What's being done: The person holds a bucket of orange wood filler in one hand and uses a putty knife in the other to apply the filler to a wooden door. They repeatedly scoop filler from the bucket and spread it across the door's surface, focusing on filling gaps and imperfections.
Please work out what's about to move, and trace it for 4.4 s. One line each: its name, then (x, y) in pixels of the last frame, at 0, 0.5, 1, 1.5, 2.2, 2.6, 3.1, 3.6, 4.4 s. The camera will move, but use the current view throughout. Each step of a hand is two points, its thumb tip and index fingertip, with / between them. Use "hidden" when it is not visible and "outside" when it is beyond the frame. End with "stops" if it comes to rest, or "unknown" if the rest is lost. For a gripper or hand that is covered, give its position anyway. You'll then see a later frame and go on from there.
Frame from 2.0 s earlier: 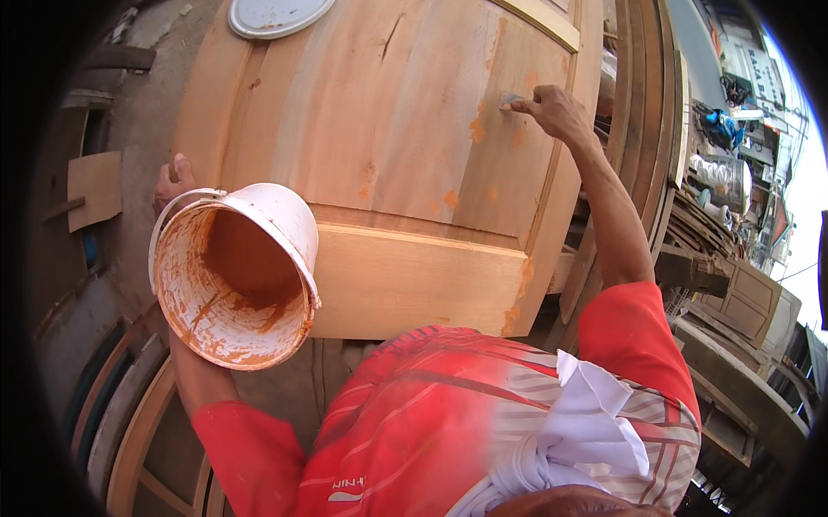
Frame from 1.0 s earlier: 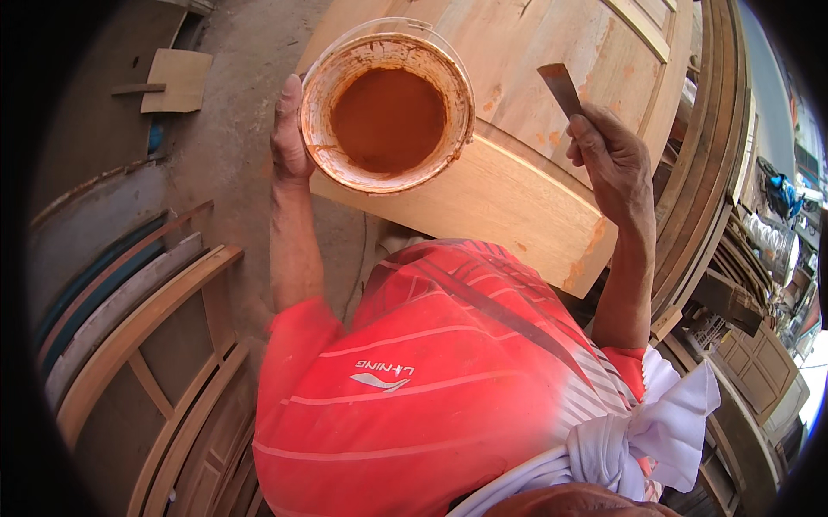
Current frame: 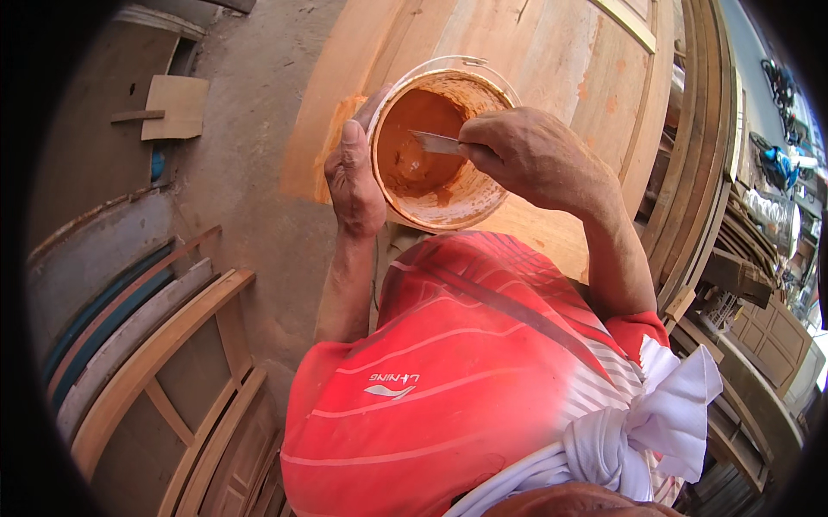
white bucket of orange filler: (440, 149) (443, 148) (489, 165) (428, 150) stops
putty knife with wooden handle: (453, 146) (476, 147) (462, 178) (499, 158) (599, 124) (594, 63) (593, 66) (595, 71) (573, 132)
left hand: (346, 125)/(385, 95) (364, 133)/(380, 103) (443, 158)/(439, 115) (321, 145)/(351, 128) (314, 123)/(317, 108) (311, 127)/(318, 109) (298, 124)/(309, 105) (304, 126)/(315, 107) (312, 127)/(324, 108)
right hand: (468, 150)/(478, 148) (490, 159)/(497, 158) (478, 186)/(477, 181) (508, 166)/(519, 177) (602, 115)/(589, 106) (607, 73)/(594, 57) (611, 82)/(595, 68) (608, 77)/(591, 68) (589, 148)/(573, 133)

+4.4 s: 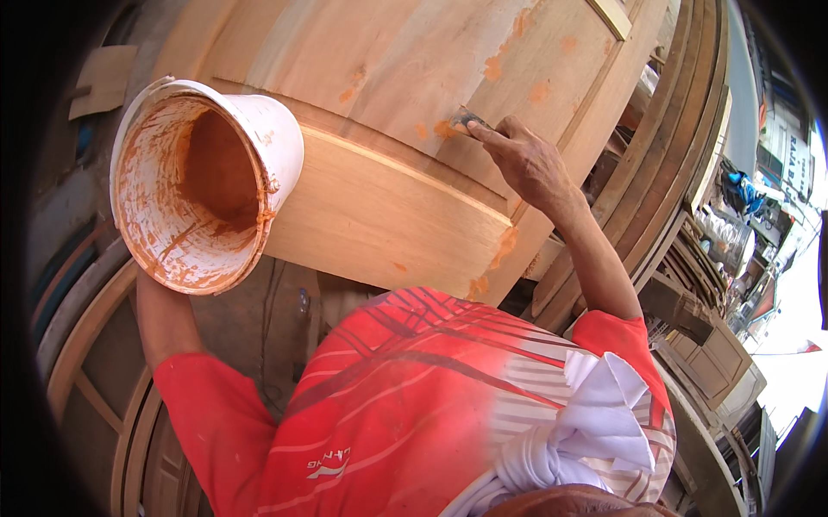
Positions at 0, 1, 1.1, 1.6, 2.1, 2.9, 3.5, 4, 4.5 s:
putty knife with wooden handle: (474, 125) (496, 98) (492, 98) (517, 82) (483, 136) (469, 171) (448, 147) (458, 134) (467, 111)
left hand: (142, 139)/(164, 109) (137, 137)/(158, 111) (136, 140)/(157, 113) (137, 140)/(158, 114) (130, 153)/(150, 126) (129, 156)/(149, 131) (128, 160)/(147, 138) (127, 163)/(145, 145) (125, 169)/(142, 152)
right hand: (494, 148)/(473, 126) (512, 122)/(495, 101) (512, 119)/(495, 98) (521, 101)/(516, 81) (472, 137)/(480, 135) (473, 186)/(463, 164) (454, 164)/(448, 145) (467, 146)/(459, 122) (477, 125)/(469, 105)

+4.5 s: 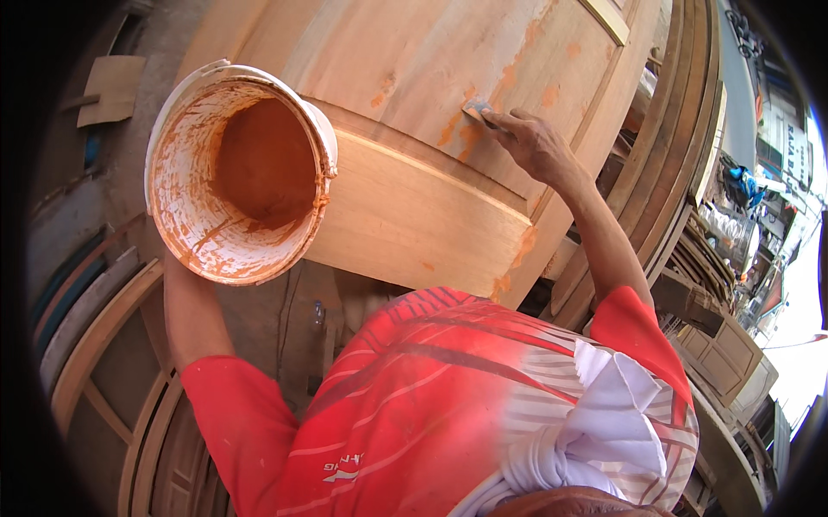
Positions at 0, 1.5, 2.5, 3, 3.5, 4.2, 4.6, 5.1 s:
putty knife with wooden handle: (484, 116) (482, 147) (539, 98) (485, 199) (412, 92) (412, 85) (405, 127) (414, 129)
left hand: (148, 165)/(167, 149) (153, 156)/(170, 146) (149, 151)/(164, 147) (159, 142)/(169, 155) stops
right hand: (494, 129)/(486, 111) (487, 128)/(487, 120) (528, 93)/(527, 85) (458, 184)/(447, 167) (424, 105)/(412, 92) (422, 101)/(413, 90) (412, 145)/(402, 123) (422, 143)/(409, 123)

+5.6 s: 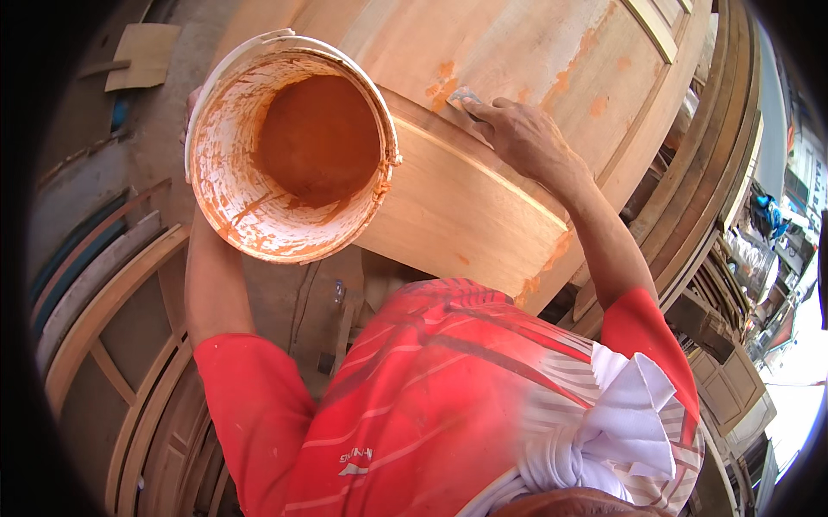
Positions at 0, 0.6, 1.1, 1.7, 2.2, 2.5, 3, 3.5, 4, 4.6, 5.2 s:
putty knife with wooden handle: (468, 105) (452, 95) (462, 101) (452, 115) (487, 167) (520, 177) (516, 194) (492, 216) (470, 253) (433, 262) (466, 230)
left hand: (193, 108)/(210, 102) (194, 111)/(213, 102) (200, 107)/(222, 95) (207, 111)/(229, 98) (222, 112)/(242, 101) (237, 108)/(254, 100) (242, 104)/(261, 94) (242, 96)/(264, 84) (249, 81)/(274, 65) (229, 71)/(242, 55) (232, 78)/(226, 66)
right hand: (474, 120)/(464, 100) (463, 123)/(455, 103) (470, 114)/(462, 93) (465, 135)/(453, 113) (485, 184)/(490, 153) (516, 192)/(524, 167) (511, 211)/(521, 188) (487, 234)/(497, 211) (463, 267)/(476, 245) (429, 279)/(437, 256) (460, 251)/(467, 228)

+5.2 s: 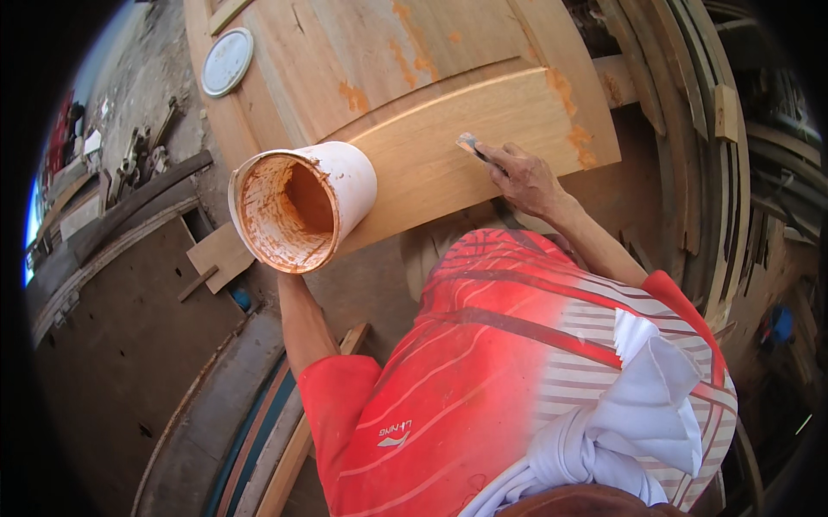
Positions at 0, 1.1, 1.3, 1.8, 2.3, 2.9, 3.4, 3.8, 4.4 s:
putty knife with wooden handle: (479, 151) (430, 170) (420, 186) (376, 267) (337, 290) (311, 256) (305, 279) (310, 272) (289, 189)
left hand: (273, 212)/(268, 211) (287, 215)/(272, 218) (282, 221)/(269, 220) (277, 186)/(289, 179) (275, 188)/(289, 181) (275, 186)/(288, 176) (214, 123)/(224, 119) (226, 77)/(223, 61) (227, 33)/(227, 24)
right hand: (491, 169)/(479, 149) (420, 179)/(424, 154) (403, 175)/(405, 151) (363, 271)/(378, 227) (326, 294)/(340, 263) (320, 280)/(321, 260) (297, 301)/(319, 291) (301, 291)/(312, 283) (276, 209)/(290, 198)

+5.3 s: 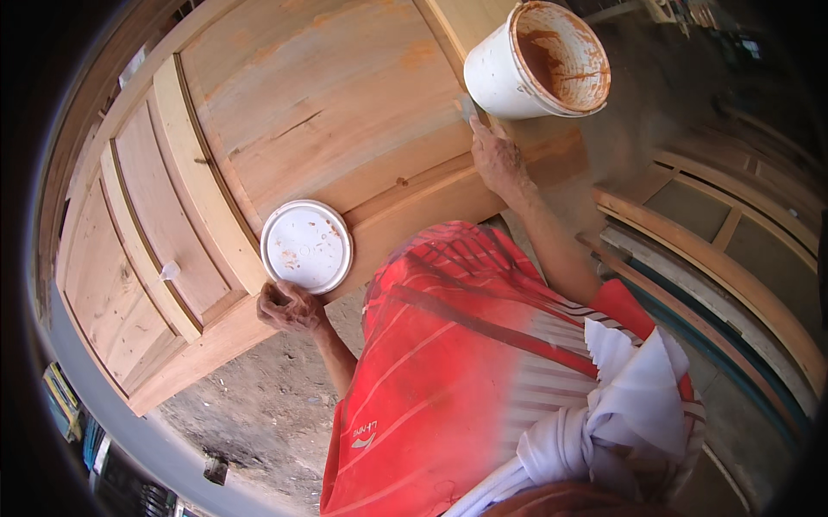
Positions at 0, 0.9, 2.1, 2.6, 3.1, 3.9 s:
putty knife with wooden handle: (471, 115) (468, 125) (491, 162) (494, 162) (501, 163) (476, 135)
left hand: (280, 280)/(266, 285) (263, 304)/(257, 301) (455, 108)/(458, 91) (447, 102)/(446, 98) (452, 104)/(458, 92) (436, 100)/(437, 92)
right hand: (476, 139)/(474, 120) (477, 144)/(473, 125) (494, 183)/(501, 162) (494, 180)/(502, 165) (496, 180)/(500, 178) (482, 162)/(482, 133)

